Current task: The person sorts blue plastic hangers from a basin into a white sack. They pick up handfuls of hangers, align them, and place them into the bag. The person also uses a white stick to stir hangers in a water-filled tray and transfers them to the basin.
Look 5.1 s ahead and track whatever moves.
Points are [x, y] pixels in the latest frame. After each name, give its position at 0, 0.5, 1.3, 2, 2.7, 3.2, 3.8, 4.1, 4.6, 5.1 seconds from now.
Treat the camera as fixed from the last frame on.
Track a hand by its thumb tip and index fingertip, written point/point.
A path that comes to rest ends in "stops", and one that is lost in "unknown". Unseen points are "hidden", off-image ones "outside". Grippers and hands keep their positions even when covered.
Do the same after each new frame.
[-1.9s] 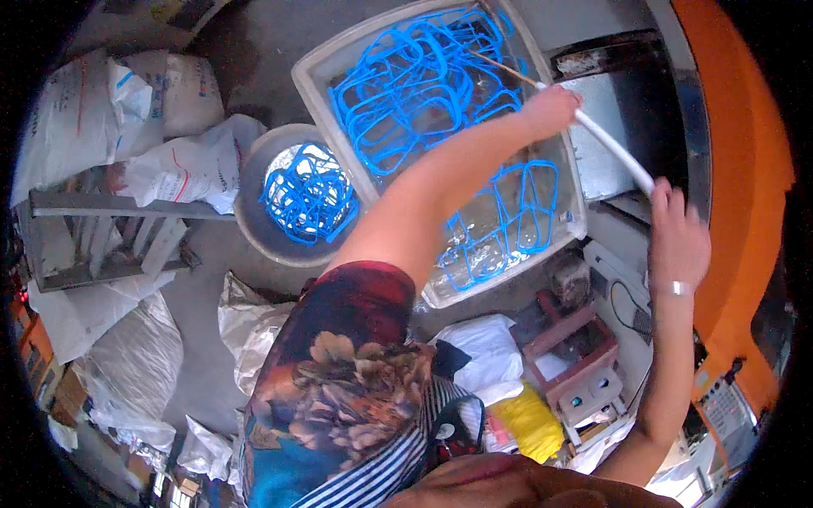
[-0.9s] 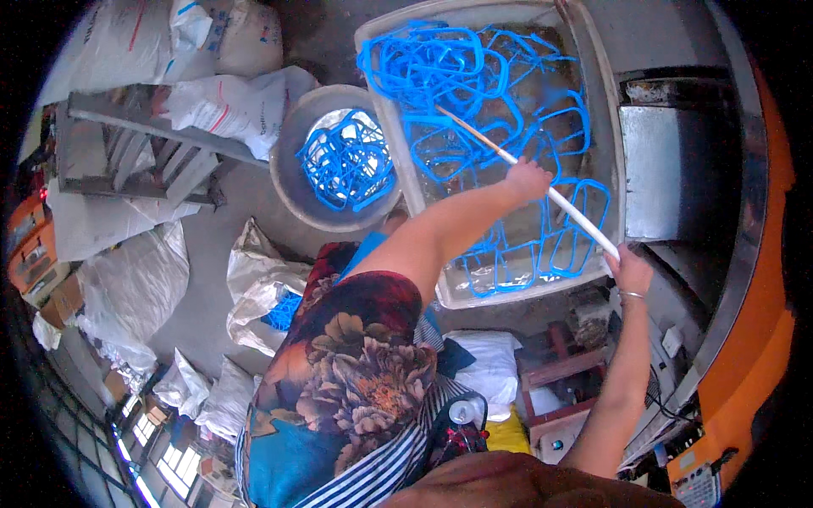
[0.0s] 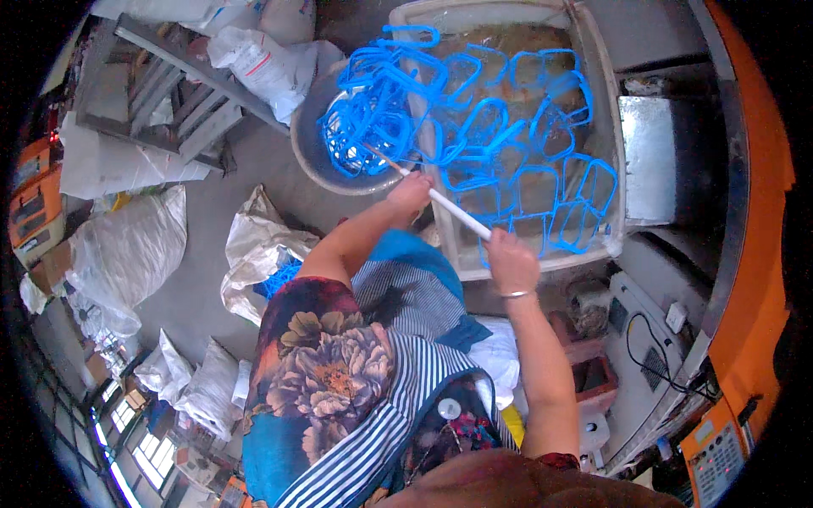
white stick with wooden tip: [429, 190] [422, 202] [480, 178] [480, 282] [417, 233] [507, 322] [501, 196] [522, 243] [532, 209] [533, 219]
tangled bunch of blue hangers: [384, 91] [373, 122] stops
loose bunch of blue hangers: [514, 150] [514, 150] [514, 150] [514, 150] [514, 150] [514, 150] [521, 132] [525, 120] [527, 108] [506, 86]
left hand: [425, 196]/[431, 189] [420, 208]/[421, 201] [481, 195]/[491, 189] [483, 319]/[488, 315] [435, 263]/[438, 257] [489, 358]/[491, 355] [495, 201]/[500, 201] [513, 252]/[518, 250] [520, 216]/[526, 216] [517, 258]/[523, 257]
right hand: [492, 241]/[503, 243] [484, 252]/[489, 257] [518, 283]/[530, 291] [497, 409]/[503, 413] [478, 337]/[489, 340] [469, 438]/[466, 440] [483, 293]/[479, 302] [481, 361]/[481, 365] [495, 256]/[491, 267] [491, 351]/[488, 351]

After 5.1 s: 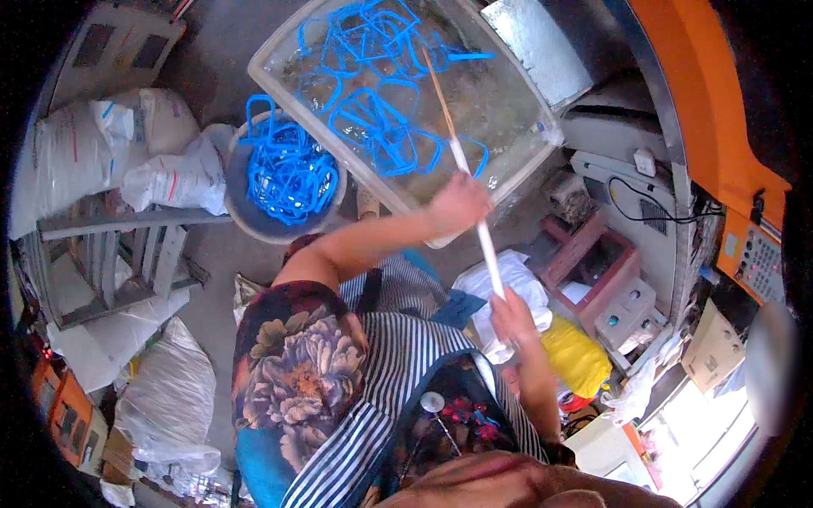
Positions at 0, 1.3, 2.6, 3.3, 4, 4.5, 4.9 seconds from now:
white stick with wooden tip: [465, 171] [434, 238] [397, 181] [492, 232] [506, 250] [561, 175] [534, 172]
loose bunch of blue hangers: [375, 83] [376, 90] [374, 58] [385, 53] stops
blue plastic hanger: hidden hidden [504, 136] [506, 144] [460, 117] [438, 103] [438, 103]
left hand: [472, 210]/[476, 206] [453, 245]/[456, 238] [344, 266]/[340, 261] [334, 263]/[333, 262] [336, 252]/[332, 253] [335, 271]/[333, 272] [315, 303]/[313, 304]
right hand: [494, 297]/[493, 298] [486, 320]/[486, 325] [428, 252]/[435, 250] [465, 294]/[470, 298] [483, 330]/[490, 330] [503, 223]/[504, 231] [509, 204]/[503, 203]

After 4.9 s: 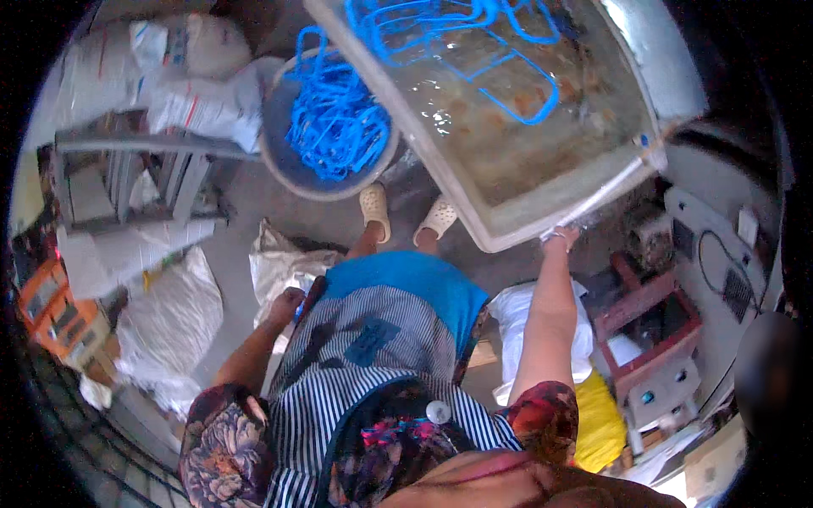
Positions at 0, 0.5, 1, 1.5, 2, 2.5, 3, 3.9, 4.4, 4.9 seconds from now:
white stick with wooden tip: [612, 185] [538, 220] [538, 220] [538, 220] [538, 220] [538, 220] [538, 220] hidden hidden hidden
left hand: [309, 298]/[310, 297] [290, 303]/[287, 309] [262, 289]/[264, 284] [211, 259]/[213, 259] [220, 223]/[222, 218] [190, 248]/[194, 239] [176, 264]/[186, 251] outside outside unknown
right hand: [574, 219]/[567, 216] [445, 307]/[448, 314] [348, 219]/[359, 209] [248, 191]/[260, 181] [265, 132]/[285, 120] [236, 180]/[253, 171] [234, 194]/[251, 183] outside unknown

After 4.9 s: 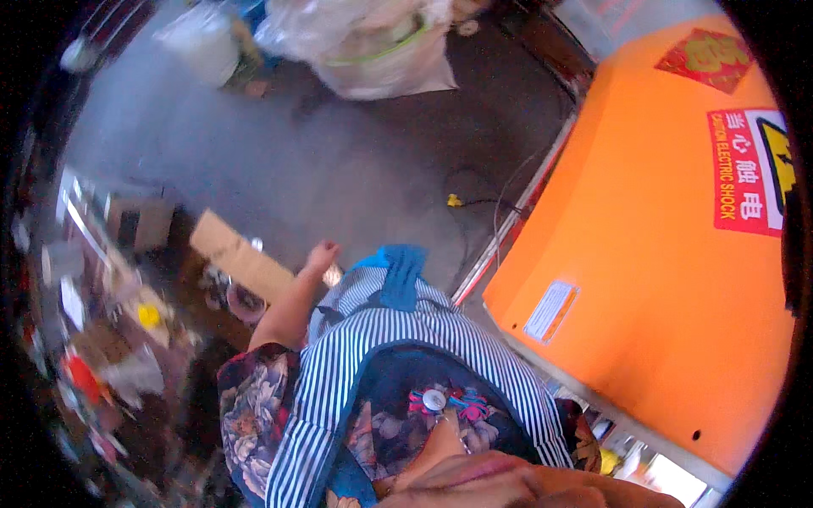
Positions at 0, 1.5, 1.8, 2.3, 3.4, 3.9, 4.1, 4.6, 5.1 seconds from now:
left hand: [337, 246]/[332, 246] outside [544, 4]/[543, 6] [569, 47]/[567, 49] [652, 172]/[650, 173] [676, 196]/[675, 195] [677, 200]/[676, 199] [704, 238]/[703, 238] [695, 239]/[693, 238]
right hand: [477, 276]/[476, 274] [545, 60]/[543, 60] [572, 96]/[569, 96] [573, 116]/[571, 113] [654, 223]/[652, 224] [700, 250]/[698, 249] [709, 264]/[708, 263] [706, 303]/[707, 300] [707, 304]/[706, 304]

